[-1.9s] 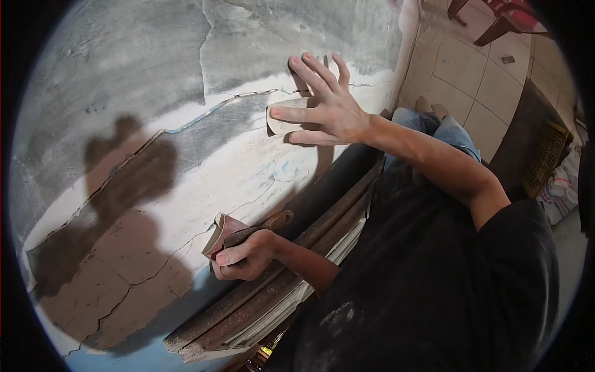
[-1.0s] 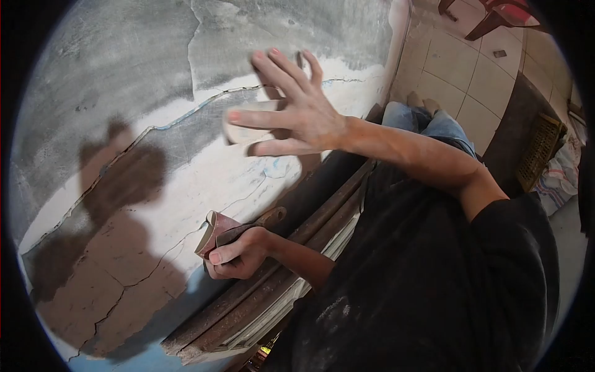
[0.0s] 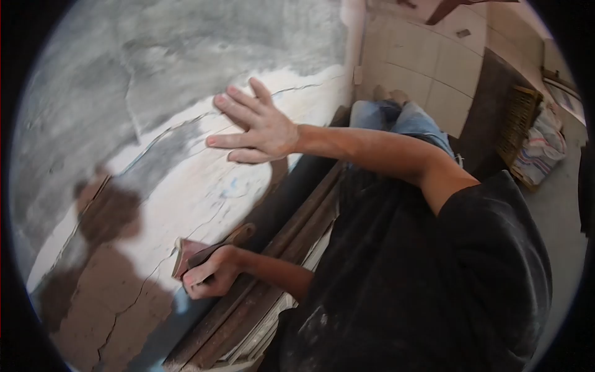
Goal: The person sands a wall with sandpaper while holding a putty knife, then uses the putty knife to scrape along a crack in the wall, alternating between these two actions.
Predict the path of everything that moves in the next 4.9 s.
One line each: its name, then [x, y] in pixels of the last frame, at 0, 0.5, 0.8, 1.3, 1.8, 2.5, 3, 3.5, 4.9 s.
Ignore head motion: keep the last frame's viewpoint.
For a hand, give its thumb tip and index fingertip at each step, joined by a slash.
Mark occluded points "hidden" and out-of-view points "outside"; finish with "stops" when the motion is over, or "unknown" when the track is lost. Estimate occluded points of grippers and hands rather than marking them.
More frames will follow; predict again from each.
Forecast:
sandpaper piece with pale backing: [328, 92] [388, 65] [388, 65] [388, 65] [395, 70] [465, 75] [352, 66] [205, 164] [233, 164]
putty knife: [221, 246] [306, 162] [366, 139] [395, 109] [399, 105] [331, 161] [226, 231] [222, 229] [230, 216]
folded reddish sandpaper: [188, 258] [274, 145] [347, 115] [381, 101] [386, 99] [300, 158] [203, 251] [199, 246] [203, 250]
left hand: [183, 280]/[191, 269] [269, 149]/[276, 152] [335, 113]/[344, 122] [371, 96]/[378, 106] [381, 93]/[382, 106] [307, 163]/[306, 174] [211, 266]/[226, 262] [203, 261]/[211, 255] [205, 268]/[209, 255]
right hand: [230, 155]/[208, 141] [367, 84]/[366, 81] [413, 93]/[416, 93] [393, 75]/[398, 75] [393, 73]/[397, 73] [456, 79]/[458, 70] [349, 71]/[359, 81] [198, 180]/[221, 162] [222, 177]/[250, 167]

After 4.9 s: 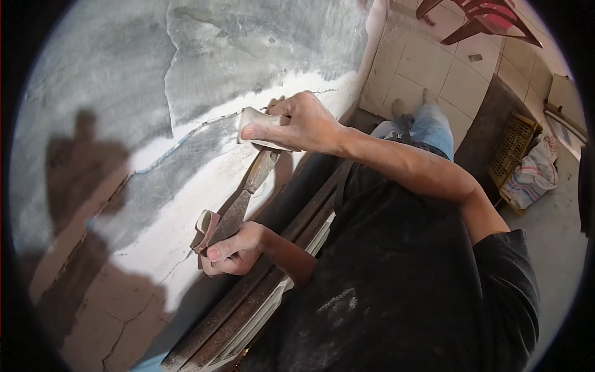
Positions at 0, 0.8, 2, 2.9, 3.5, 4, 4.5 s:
sandpaper piece with pale backing: [262, 126] [262, 118] [226, 151] [235, 154] [238, 144] [256, 136] [226, 149]
right hand: [248, 140]/[279, 136] [266, 135]/[284, 130] [225, 160]/[254, 145] [236, 164]/[262, 152] [234, 158]/[256, 140] [244, 150]/[267, 146] [220, 169]/[255, 152]

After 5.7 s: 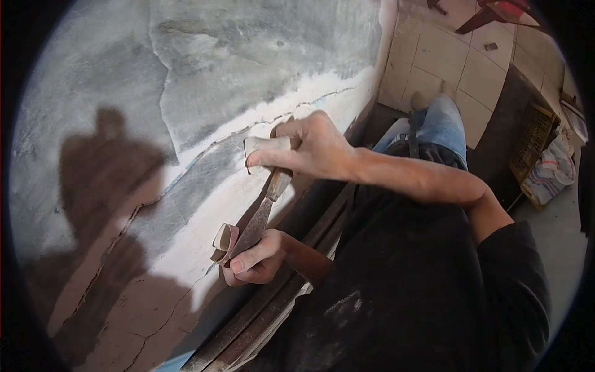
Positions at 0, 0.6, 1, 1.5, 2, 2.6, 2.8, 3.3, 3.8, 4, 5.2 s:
sandpaper piece with pale backing: [266, 149] [246, 157] [259, 154] [255, 159] [262, 148] [264, 143] [255, 150] [238, 151] [268, 137] [254, 148] [301, 95]
putty knife: [267, 201] [266, 204] [267, 199] [265, 206] [267, 201] [268, 199] [267, 201] [266, 201] [268, 200] [268, 200] [252, 224]
left hand: [232, 266]/[236, 246] [232, 267]/[231, 244] [228, 263]/[235, 249] [230, 265]/[231, 248] [232, 266]/[231, 241] [229, 260]/[235, 243] [230, 264]/[234, 245] [233, 265]/[235, 241] [234, 264]/[233, 241] [234, 264]/[232, 243] [234, 254]/[250, 248]
right hand: [255, 168]/[279, 153] [242, 177]/[277, 155] [249, 179]/[281, 158] [247, 178]/[277, 164] [250, 170]/[276, 154] [248, 171]/[284, 146] [244, 172]/[290, 154] [231, 176]/[281, 156] [249, 159]/[288, 147] [239, 173]/[276, 151] [295, 112]/[303, 114]

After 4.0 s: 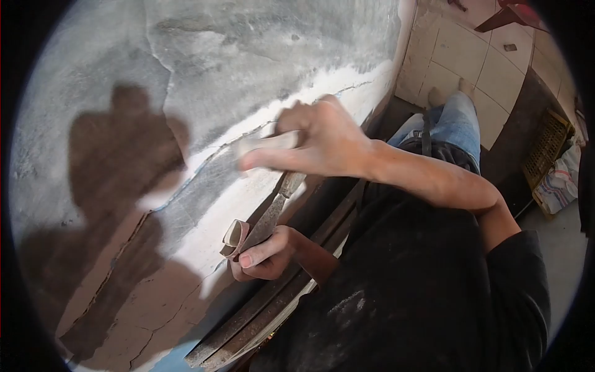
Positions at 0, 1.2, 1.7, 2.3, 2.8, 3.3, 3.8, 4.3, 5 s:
sandpaper piece with pale backing: [266, 146] [317, 93] [276, 129] [267, 145] [246, 173] [273, 146] [271, 140] [282, 144] [271, 147]
putty knife: [279, 198] [262, 223] [265, 234] [255, 239] [254, 250] [253, 254] [255, 255] [252, 259] [251, 262]
folded reddish sandpaper: [234, 238] [240, 233] [244, 234] [236, 242] [230, 253] [230, 257] stops
left hand: [242, 262]/[242, 239] [243, 251]/[259, 244] [250, 248]/[266, 242] [242, 258]/[253, 251] [239, 273]/[252, 263] [238, 278]/[249, 262] [242, 278]/[254, 264] [246, 269]/[262, 261] [245, 278]/[256, 263]
right hand: [250, 174]/[289, 149] [310, 111]/[317, 112] [270, 145]/[297, 145] [253, 164]/[291, 151] [239, 194]/[267, 168] [262, 162]/[296, 149] [268, 152]/[300, 148] [264, 148]/[302, 152] [248, 152]/[284, 152]

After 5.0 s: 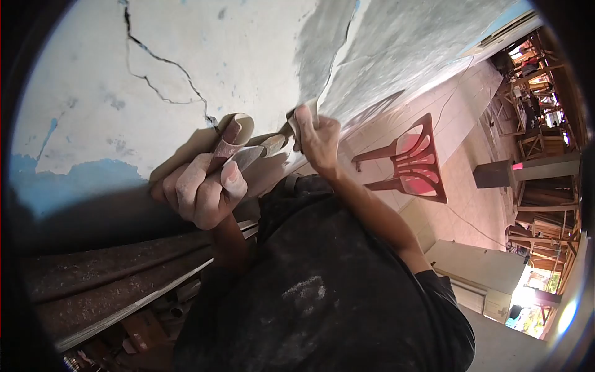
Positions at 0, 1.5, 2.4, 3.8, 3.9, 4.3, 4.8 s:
putty knife: [256, 153] [263, 151] [281, 144] [263, 149] stops
left hand: [230, 163]/[215, 174] [230, 161]/[215, 177] [242, 158]/[223, 149] [237, 144]/[215, 153] [244, 144]/[219, 152] [249, 144]/[224, 139] [244, 147]/[221, 146]
right hand: [297, 101]/[290, 126] [294, 110]/[293, 133] [295, 116]/[289, 130] [300, 110]/[288, 128] [295, 116]/[285, 134] [304, 117]/[289, 138] [302, 119]/[287, 136]

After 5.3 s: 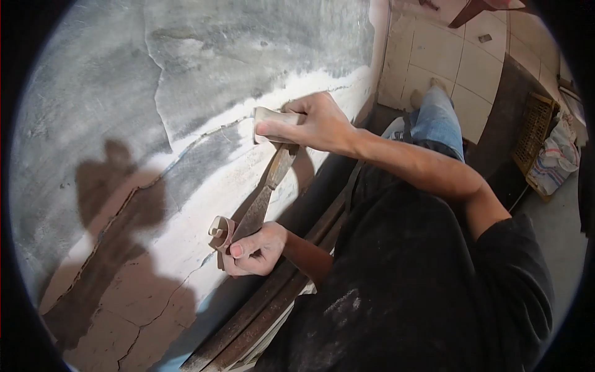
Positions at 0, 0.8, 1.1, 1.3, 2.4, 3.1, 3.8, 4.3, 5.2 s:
sandpaper piece with pale backing: [277, 123] [248, 127] [267, 121] [271, 123] [358, 120] [441, 176] [402, 136] [276, 124] [271, 140]
putty knife: [266, 191] [264, 190] [265, 189] [266, 188] [271, 205] [386, 178] [297, 252] [247, 314] [247, 287]
folded reddish sandpaper: [221, 233] [221, 233] [221, 232] [221, 232] [226, 230] [369, 206] [295, 213] [213, 296] [211, 279]
left hand: [231, 252]/[232, 232] [229, 253]/[231, 230] [228, 250]/[232, 236] [229, 251]/[230, 233] [235, 249]/[250, 242] [331, 230]/[347, 186] [284, 236]/[276, 209] [240, 305]/[216, 312] [237, 296]/[197, 287]
right hand: [257, 134]/[281, 134] [236, 146]/[269, 131] [252, 136]/[278, 122] [258, 138]/[283, 128] [358, 125]/[351, 110] [436, 170]/[419, 168] [396, 146]/[385, 128] [285, 139]/[265, 117] [279, 182]/[254, 156]

